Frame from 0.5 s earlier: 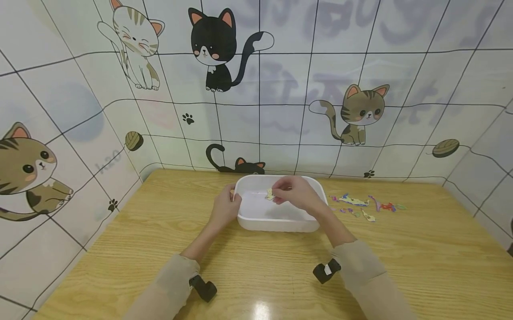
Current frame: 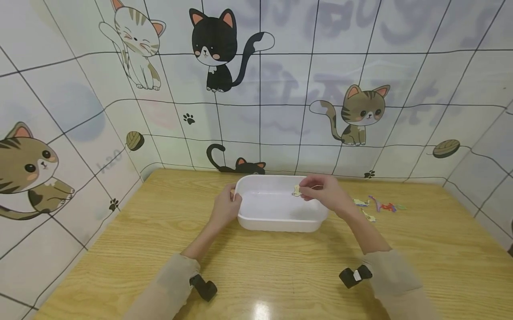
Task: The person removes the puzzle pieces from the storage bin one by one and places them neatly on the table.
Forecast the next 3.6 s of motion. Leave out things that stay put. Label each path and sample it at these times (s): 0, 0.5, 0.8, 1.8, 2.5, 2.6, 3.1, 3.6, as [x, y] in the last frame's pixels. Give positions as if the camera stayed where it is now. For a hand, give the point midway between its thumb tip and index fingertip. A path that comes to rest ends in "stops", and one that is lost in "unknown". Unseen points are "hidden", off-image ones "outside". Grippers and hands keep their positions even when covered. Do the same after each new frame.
small pale yellow puzzle piece: [297, 191] [326, 191] [348, 194] [389, 218] [387, 218] stops
right hand: [304, 190] [333, 190] [357, 194] [399, 217] [398, 216] [399, 216] [399, 212] [386, 208]

